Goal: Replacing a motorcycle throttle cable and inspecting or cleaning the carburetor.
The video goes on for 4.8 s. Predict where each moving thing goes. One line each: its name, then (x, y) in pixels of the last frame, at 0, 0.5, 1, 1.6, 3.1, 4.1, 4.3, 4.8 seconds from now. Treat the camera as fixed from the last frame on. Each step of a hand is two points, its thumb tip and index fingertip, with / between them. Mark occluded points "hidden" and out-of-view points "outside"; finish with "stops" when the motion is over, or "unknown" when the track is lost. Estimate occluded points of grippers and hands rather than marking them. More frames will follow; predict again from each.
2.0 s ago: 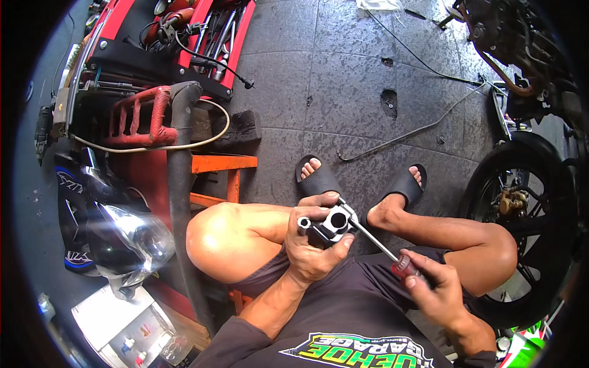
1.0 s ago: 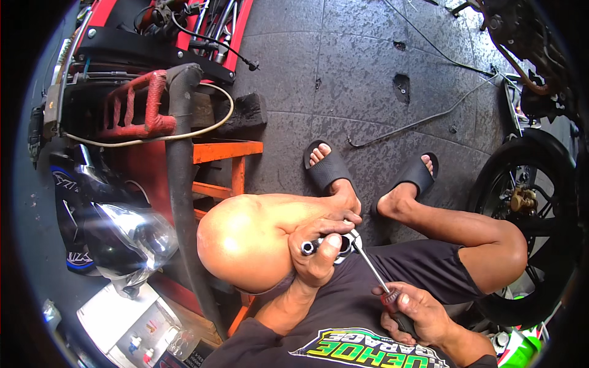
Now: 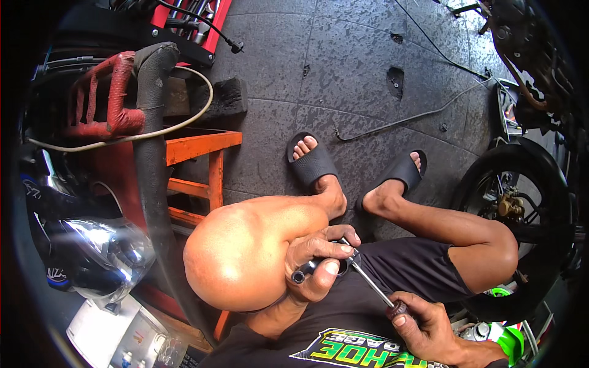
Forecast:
black throttle housing with grip tube: (335, 264) (339, 252) (342, 254) (346, 255) (352, 201) (456, 74) (464, 90) (385, 210)
red-handled screwdriver: (392, 305) (394, 304) (382, 311) (383, 320) (502, 100) (485, 95) stops
long steel T-handle wrench: hidden hidden hidden hidden hidden (466, 89) (474, 95) (468, 115)
rectangular metal tool tray: (509, 109) (509, 109) (509, 109) (509, 109) (510, 116) (481, 97) stops
left hand: (335, 261)/(348, 251) (332, 242)/(346, 229) (333, 243)/(348, 232) (336, 249)/(350, 236) (341, 186)/(344, 184) (469, 74)/(457, 83) (488, 100)/(475, 112) (398, 219)/(391, 200)
right hand: (392, 317)/(389, 305) (404, 311)/(386, 308) (393, 316)/(376, 315) (397, 317)/(369, 318) (495, 94)/(501, 106) (467, 82)/(462, 88) (476, 89)/(470, 90) (476, 121)/(461, 110)

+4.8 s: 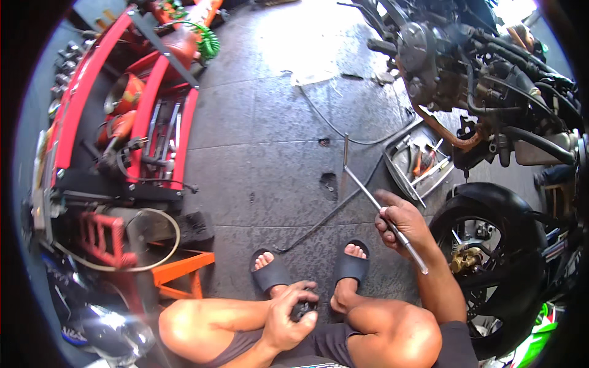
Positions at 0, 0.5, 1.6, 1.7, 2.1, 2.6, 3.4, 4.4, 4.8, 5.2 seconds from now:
black throttle housing with grip tube: (303, 310) (295, 285) (149, 290) (146, 269) (144, 275) (137, 284) (116, 287) (139, 262) (150, 250) (148, 261)
long steel T-handle wrench: (379, 207) (280, 275) (258, 318) (252, 320) (249, 330) (253, 330) (236, 340) (242, 333) (258, 318) (257, 314)
left hand: (313, 315)/(310, 301) (304, 289)/(294, 267) (120, 277)/(132, 267) (120, 265)/(125, 254) (125, 270)/(121, 263) (110, 276)/(113, 265) (95, 283)/(92, 280) (120, 253)/(116, 259) (129, 241)/(126, 239) (122, 251)/(124, 241)
right hand: (386, 210)/(374, 203) (275, 313)/(282, 301) outside/(341, 366) outside/(339, 365) outside outside outside outside outside outside

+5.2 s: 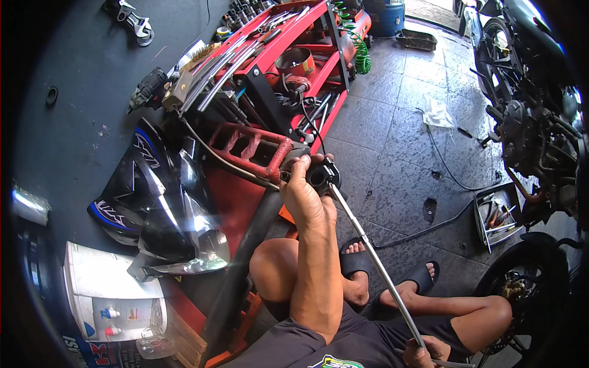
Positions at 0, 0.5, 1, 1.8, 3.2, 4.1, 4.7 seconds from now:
black throttle housing with grip tube: (320, 177) (320, 177) (321, 177) (340, 177) (370, 176) (375, 215) (374, 240)
long steel T-handle wrench: (379, 262) (380, 261) (380, 261) (389, 265) (427, 257) (404, 292) (406, 298)
left hand: (301, 156)/(304, 152) (303, 160)/(301, 157) (304, 163)/(300, 156) (323, 164)/(324, 154) (339, 161)/(365, 142) (386, 191)/(376, 203) (387, 220)/(376, 230)
right hand: (419, 349)/(411, 338) (419, 350)/(407, 340) (419, 350)/(407, 343) (415, 360)/(410, 347) (454, 350)/(443, 342) (401, 354)/(403, 340) (416, 347)/(414, 344)

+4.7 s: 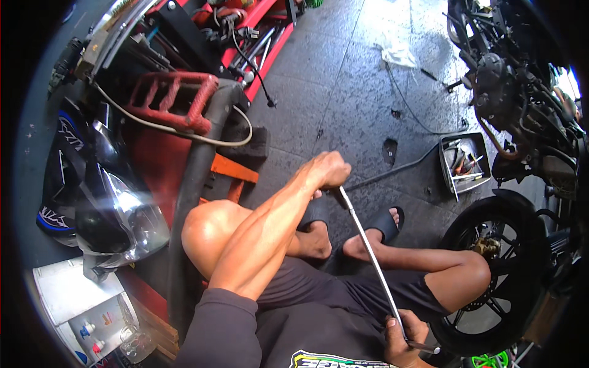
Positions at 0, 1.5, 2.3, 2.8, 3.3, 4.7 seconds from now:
black throttle housing with grip tube: (329, 188) (309, 113) (280, 108) (276, 109) (272, 110) (242, 99)
long steel T-handle wrench: (375, 260) (352, 222) (344, 220) (341, 223) (341, 224) (331, 211)
left hand: (343, 164)/(330, 175) (290, 90)/(296, 84) (225, 91)/(253, 69) (218, 93)/(246, 72) (211, 96)/(241, 76) (208, 86)/(202, 51)
right hand: (393, 318)/(390, 313) (393, 309)/(377, 299) (404, 322)/(381, 316) (403, 323)/(381, 318) (406, 322)/(380, 317) (383, 310)/(365, 312)

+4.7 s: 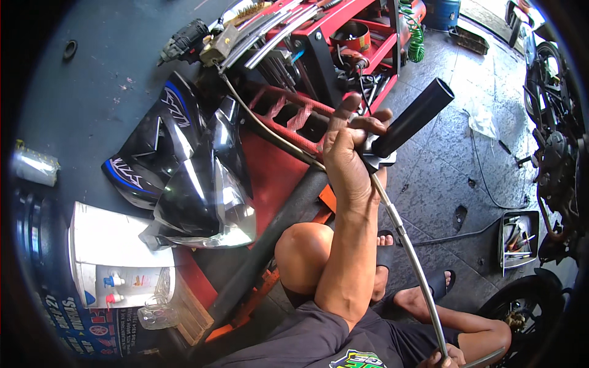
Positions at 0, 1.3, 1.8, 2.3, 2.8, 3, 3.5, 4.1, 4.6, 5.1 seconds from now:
black throttle housing with grip tube: (381, 150) (262, 200) (275, 187) (282, 162) (285, 161) (294, 164) (291, 167) (290, 166) (290, 166) (287, 170)
long steel T-handle wrench: (414, 258) (332, 270) (341, 255) (346, 230) (345, 236) (346, 240) (348, 240) (343, 240) (353, 238) (355, 241)
left hand: (359, 130)/(353, 95) (241, 186)/(247, 179) (257, 171)/(263, 167) (266, 142)/(280, 136) (277, 131)/(294, 131) (280, 134)/(291, 134) (275, 145)/(286, 140) (265, 143)/(278, 131) (258, 143)/(285, 137) (274, 151)/(285, 147)
right hand: (428, 346)/(411, 347) (413, 304)/(393, 314) (419, 293)/(399, 301) (421, 287)/(394, 290) (415, 296)/(389, 300) (409, 304)/(382, 303) (418, 298)/(405, 310) (421, 297)/(403, 308) (438, 286)/(413, 297) (442, 273)/(433, 292)

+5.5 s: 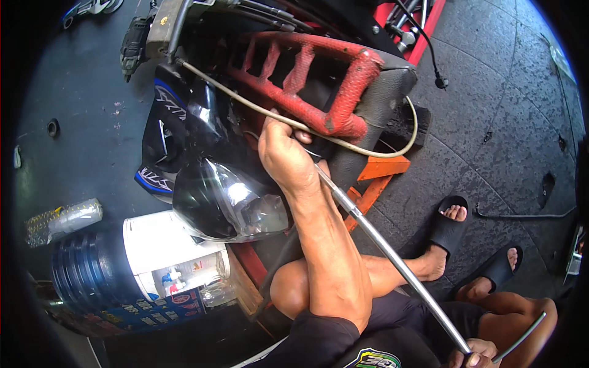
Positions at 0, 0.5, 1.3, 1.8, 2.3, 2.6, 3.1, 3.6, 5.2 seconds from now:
black throttle housing with grip tube: (311, 150) (320, 148) (310, 144) (303, 144) (494, 170) hidden hidden hidden (573, 132)
long steel T-handle wrench: (393, 257) (397, 255) (395, 255) (404, 241) (433, 283) (529, 276) (527, 288) (557, 255) (544, 248)
left hand: (283, 123)/(294, 119) (289, 120)/(300, 116) (262, 123)/(294, 107) (240, 133)/(268, 106) (179, 216)/(170, 117) unknown
right hand: (482, 351)/(458, 367) outside/(442, 367) outside/(437, 365) (460, 354)/(469, 338) outside (437, 366)/(445, 349) (453, 360)/(457, 350) (506, 332)/(505, 330) (517, 325)/(516, 325)

